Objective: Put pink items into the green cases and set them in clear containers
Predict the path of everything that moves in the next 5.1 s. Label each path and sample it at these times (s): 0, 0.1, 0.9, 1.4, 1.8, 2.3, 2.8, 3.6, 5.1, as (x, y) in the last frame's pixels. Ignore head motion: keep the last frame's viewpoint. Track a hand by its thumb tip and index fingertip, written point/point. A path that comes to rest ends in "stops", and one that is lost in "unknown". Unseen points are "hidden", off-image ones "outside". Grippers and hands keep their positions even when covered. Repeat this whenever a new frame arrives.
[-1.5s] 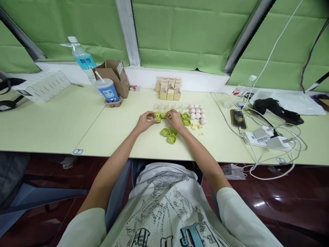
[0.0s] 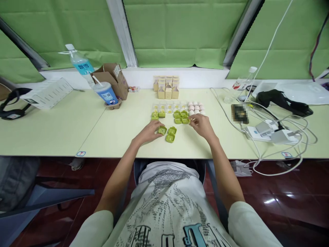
green plastic case: (162, 130) (162, 127) (167, 128) (168, 128) (168, 129) (166, 125) (175, 124) (179, 125) (162, 120)
small yellow key loop: (191, 123) (186, 121) hidden hidden hidden hidden (169, 125) (173, 128) (162, 116)
left hand: (163, 134)/(166, 127) (163, 132)/(166, 125) (171, 134)/(171, 121) (172, 136)/(170, 121) (172, 135)/(169, 121) (169, 131)/(164, 117) (171, 127)/(170, 124) (171, 129)/(170, 132) (156, 124)/(154, 115)
right hand: (192, 122)/(187, 120) (187, 121)/(184, 120) (173, 131)/(168, 133) (171, 130)/(166, 132) (171, 131)/(167, 134) (174, 128)/(171, 119) (178, 124)/(174, 118) (179, 122)/(177, 122) (165, 122)/(163, 118)

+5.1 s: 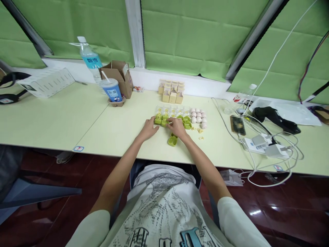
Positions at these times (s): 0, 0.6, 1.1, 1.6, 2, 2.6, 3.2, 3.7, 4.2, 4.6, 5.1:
green plastic case: (174, 137) (174, 137) (174, 137) (174, 137) (174, 137) (174, 137) (174, 137) (174, 137) (172, 129) stops
small yellow key loop: hidden hidden hidden hidden hidden hidden (195, 133) (183, 131) (176, 131) hidden hidden
left hand: (158, 126)/(157, 117) (156, 124)/(156, 118) (156, 125)/(157, 117) (157, 125)/(157, 117) (157, 125)/(157, 117) (156, 122)/(157, 115) (172, 138)/(174, 139) (166, 134)/(174, 130) (171, 132)/(174, 125) (174, 134)/(176, 124) (175, 136)/(175, 122)
right hand: (167, 125)/(166, 121) (167, 127)/(165, 122) (168, 125)/(166, 121) (168, 123)/(168, 116) (166, 122)/(166, 116) (185, 120)/(182, 119) (195, 134)/(195, 134) (183, 130)/(183, 132) (177, 131)/(174, 133) (176, 132)/(172, 135) (175, 132)/(170, 133)

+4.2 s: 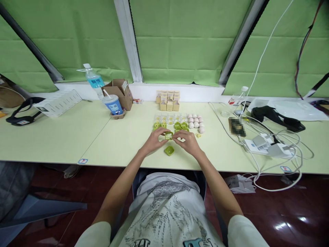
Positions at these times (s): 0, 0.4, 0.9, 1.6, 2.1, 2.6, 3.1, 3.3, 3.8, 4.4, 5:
green plastic case: (169, 136) (169, 136) (169, 136) (169, 135) (174, 136) (173, 136) (172, 136) (171, 137) (169, 137) (177, 125) (169, 125)
small yellow key loop: (172, 137) hidden hidden hidden hidden hidden (168, 134) (167, 134) (165, 132) hidden hidden
left hand: (168, 139)/(171, 132) (170, 141)/(172, 131) (171, 143)/(170, 129) (172, 141)/(170, 130) (173, 141)/(171, 130) (173, 141)/(172, 130) (170, 133)/(168, 138) (170, 132)/(167, 136) (169, 131)/(166, 136) (157, 127)/(155, 126) (158, 135)/(155, 124)
right hand: (173, 137)/(171, 139) (173, 138)/(170, 142) (171, 139)/(167, 140) (172, 139)/(169, 141) (172, 136)/(172, 131) (171, 134)/(171, 131) (170, 135)/(171, 133) (169, 136)/(171, 134) (168, 137)/(170, 134) (176, 128)/(176, 123) (172, 127)/(170, 126)

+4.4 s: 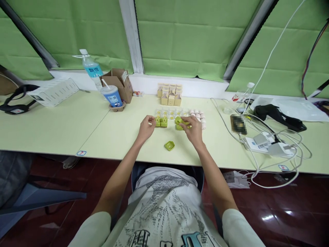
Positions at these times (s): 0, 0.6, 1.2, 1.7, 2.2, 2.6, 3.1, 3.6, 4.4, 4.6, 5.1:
green plastic case: (179, 121) (170, 120) stops
green plastic case: (169, 145) (169, 145) (169, 145) (169, 145) (171, 136) (174, 134) stops
small yellow key loop: hidden hidden hidden (194, 130) (196, 128) (178, 132) hidden hidden hidden hidden hidden
left hand: (157, 122)/(155, 120) (158, 130)/(155, 119) (158, 130)/(155, 120) (169, 147)/(172, 136) (170, 141)/(175, 132) (174, 140)/(176, 127) (175, 140)/(174, 127) (176, 138)/(175, 126) (177, 138)/(175, 125) (175, 138)/(174, 124) (174, 134)/(175, 127)
right hand: (178, 123)/(177, 118) (173, 123)/(170, 121) (172, 123)/(169, 122) (194, 132)/(193, 128) (198, 128)/(195, 127) (180, 133)/(178, 132) (175, 136)/(172, 137) (176, 135)/(173, 138) (174, 133)/(176, 136) (175, 133)/(179, 130) (174, 136)/(176, 132)

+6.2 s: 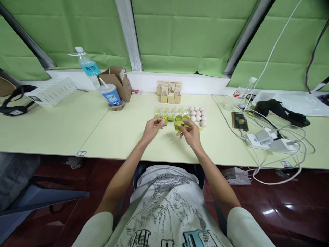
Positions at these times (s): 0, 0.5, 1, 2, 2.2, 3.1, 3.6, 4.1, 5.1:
green plastic case: (179, 125) (176, 121) (170, 123) stops
green plastic case: hidden hidden hidden (179, 125) (179, 126) (175, 141) hidden hidden (168, 129)
green plastic case: (179, 118) (179, 118) (179, 118) (178, 118) (178, 121) (176, 133) (173, 133) (170, 136) (171, 137)
green plastic case: (186, 117) (186, 117) (186, 117) (186, 117) (186, 117) (186, 117) (181, 132) (178, 136) (179, 138)
left hand: (165, 121)/(164, 123) (158, 127)/(156, 117) (159, 127)/(157, 117) (156, 124)/(154, 117) (153, 122)/(152, 115) (178, 147)/(176, 145) (171, 137)/(172, 130) (168, 140)/(170, 134) (168, 134)/(171, 126)
right hand: (178, 124)/(180, 122) (176, 123)/(173, 120) (172, 126)/(172, 124) (184, 121)/(180, 118) (184, 123)/(182, 123) (192, 143)/(192, 143) (181, 136)/(183, 130) (181, 141)/(177, 132) (184, 129)/(185, 128)

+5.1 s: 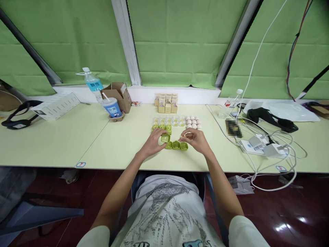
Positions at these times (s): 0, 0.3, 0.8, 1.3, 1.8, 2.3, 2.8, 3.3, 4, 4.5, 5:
green plastic case: (166, 138) (167, 140) (167, 141) (167, 141) (168, 142) (174, 142) (173, 143) (171, 143) (181, 127) (176, 128) (175, 128)
small yellow key loop: (180, 137) (171, 140) hidden hidden hidden hidden hidden (167, 138) (173, 128) (176, 124) (175, 123)
left hand: (166, 142)/(169, 134) (169, 144)/(172, 135) (169, 147)/(172, 136) (173, 147)/(170, 133) (173, 149)/(170, 134) (174, 150)/(173, 135) (172, 138)/(169, 143) (170, 136)/(166, 140) (152, 132)/(151, 127) (157, 135)/(154, 127) (157, 136)/(154, 127)
right hand: (180, 137)/(181, 136) (171, 141)/(169, 142) (171, 143)/(168, 146) (173, 142)/(168, 144) (173, 142)/(170, 147) (171, 144)/(171, 138) (170, 144)/(173, 139) (169, 143)/(171, 140) (181, 128)/(180, 125) (178, 130)/(175, 127) (179, 129)/(174, 128)

